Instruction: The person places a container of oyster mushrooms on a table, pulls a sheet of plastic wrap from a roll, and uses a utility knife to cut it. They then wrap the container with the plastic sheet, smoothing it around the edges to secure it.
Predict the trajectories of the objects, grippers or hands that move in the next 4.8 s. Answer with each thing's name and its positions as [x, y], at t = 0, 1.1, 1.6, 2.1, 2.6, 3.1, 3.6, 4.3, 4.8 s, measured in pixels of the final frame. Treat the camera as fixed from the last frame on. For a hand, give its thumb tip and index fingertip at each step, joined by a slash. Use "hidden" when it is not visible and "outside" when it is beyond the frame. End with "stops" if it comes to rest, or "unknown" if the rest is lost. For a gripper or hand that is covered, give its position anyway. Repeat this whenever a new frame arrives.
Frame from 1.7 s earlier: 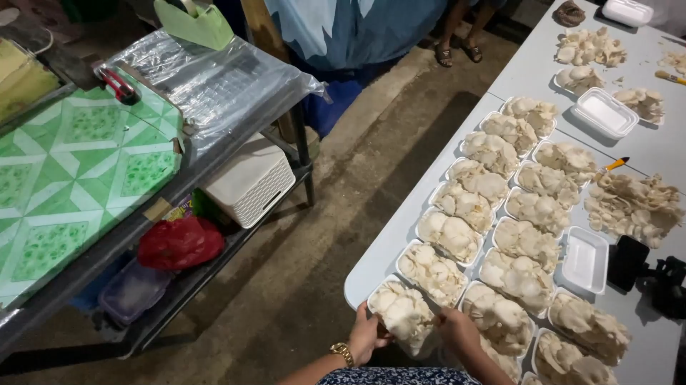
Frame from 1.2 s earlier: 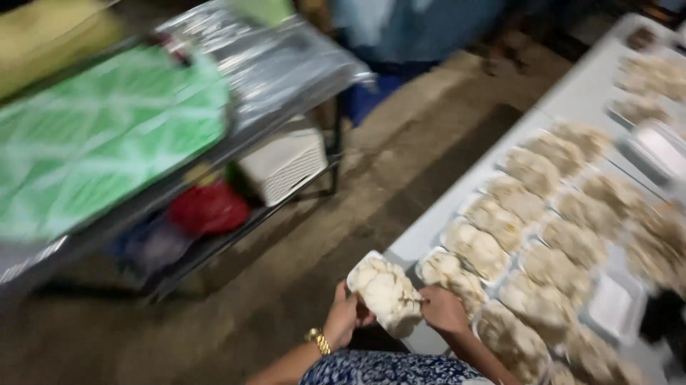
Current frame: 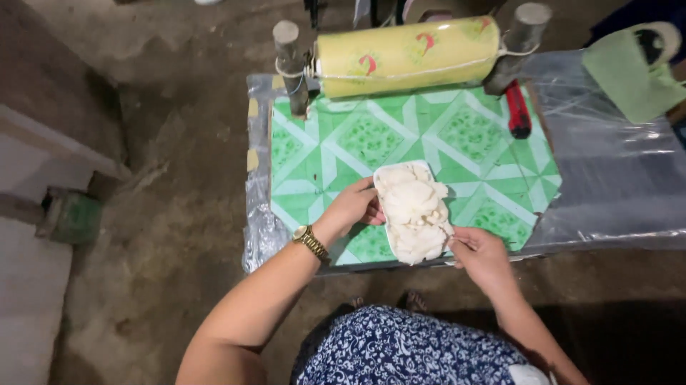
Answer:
left hand: [376, 190]/[381, 179] [313, 164]/[319, 149] [96, 333]/[86, 352] unknown
right hand: [452, 244]/[453, 231] [491, 184]/[485, 176] [539, 194]/[535, 189] [499, 203]/[501, 178] [460, 255]/[459, 229] [434, 243]/[453, 225] [438, 248]/[458, 220] [427, 249]/[447, 201] [430, 205]/[440, 167]

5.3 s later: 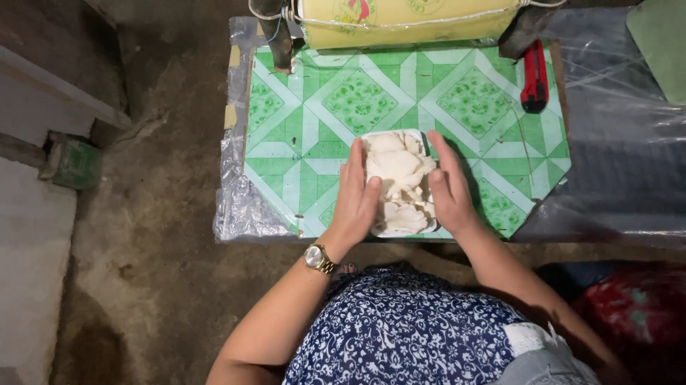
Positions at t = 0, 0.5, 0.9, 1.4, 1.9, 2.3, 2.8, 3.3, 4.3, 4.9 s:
left hand: [379, 179]/[358, 141] [379, 169]/[363, 134] [358, 180]/[347, 149] [362, 217]/[357, 186] [368, 225]/[360, 192] [367, 225]/[362, 195] [367, 226]/[361, 197] [367, 226]/[363, 198] [369, 224]/[368, 198] [376, 237]/[367, 201]
right hand: [431, 169]/[430, 134] [432, 156]/[424, 128] [451, 169]/[451, 146] [442, 210]/[440, 189] [440, 211]/[438, 192] stops

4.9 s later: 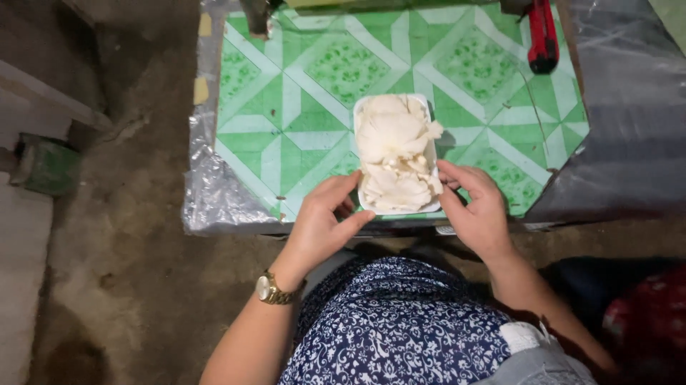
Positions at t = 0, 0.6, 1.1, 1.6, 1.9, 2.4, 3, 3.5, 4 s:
left hand: [370, 215]/[357, 173] [363, 205]/[350, 176] [366, 195]/[359, 176] [365, 198]/[360, 178] [365, 199]/[360, 177] [363, 200]/[354, 176] stops
right hand: [440, 189]/[439, 162] [447, 190]/[445, 168] [434, 188]/[436, 167] [430, 192]/[434, 170] [427, 193]/[432, 173] [434, 199]/[436, 181] stops

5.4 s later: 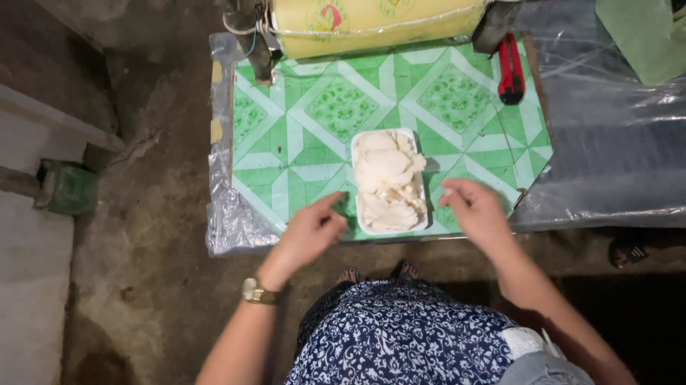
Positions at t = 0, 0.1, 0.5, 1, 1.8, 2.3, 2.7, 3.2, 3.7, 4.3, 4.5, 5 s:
yellow roll of plastic wrap: [379, 24] [379, 24] [379, 24] [380, 5] [380, 4] [382, 6] [382, 39] hidden hidden hidden hidden [376, 49]
left hand: [345, 223]/[344, 196] [328, 196]/[329, 175] [296, 10]/[330, 41] [318, 26]/[326, 47] [334, 35]/[337, 44] [333, 51]/[333, 56] [334, 61]/[333, 74] unknown
right hand: [447, 194]/[441, 184] [454, 169]/[451, 160] [460, 11]/[438, 42] [457, 12]/[452, 24] [438, 26]/[437, 28] [424, 39]/[422, 41] [429, 41]/[427, 39] unknown

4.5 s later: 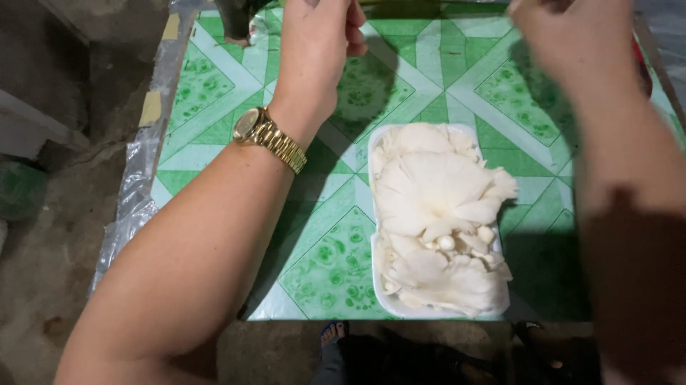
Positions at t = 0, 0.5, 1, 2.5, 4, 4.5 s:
left hand: outside/[355, 23] outside/[348, 12] outside/[349, 12] outside/[349, 6] outside outside
right hand: [521, 5]/[538, 22] [554, 1]/[562, 3] [550, 5]/[554, 6] outside outside outside

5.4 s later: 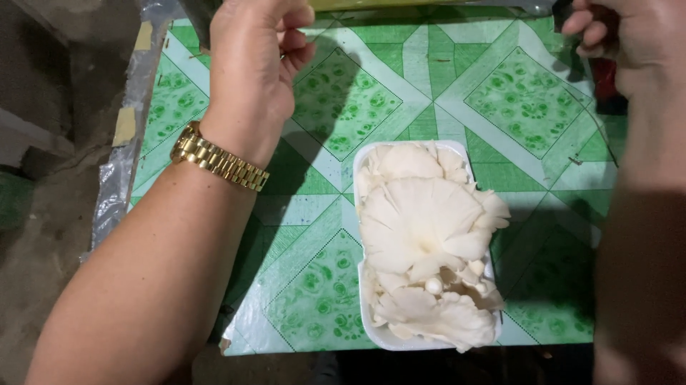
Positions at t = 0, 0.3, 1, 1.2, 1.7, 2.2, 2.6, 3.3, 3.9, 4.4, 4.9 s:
yellow roll of plastic wrap: [413, 3] [410, 5] [402, 7] [400, 8] [394, 7] [404, 7] [406, 5] outside outside outside outside
left hand: outside/[292, 6] [293, 2]/[286, 12] outside outside/[217, 3] [225, 14]/[228, 12] outside [278, 1]/outside [307, 26]/[285, 37] [295, 30]/[269, 38] [264, 81]/[236, 103] [249, 145]/[261, 163]
right hand: outside/[580, 0] [573, 5]/[568, 14] [575, 5]/[569, 14] outside/[594, 12] [571, 17]/[571, 31] outside outside/[577, 5] [570, 9]/[579, 26] [568, 23]/[580, 37] [634, 71]/[642, 101] [569, 126]/[572, 145]

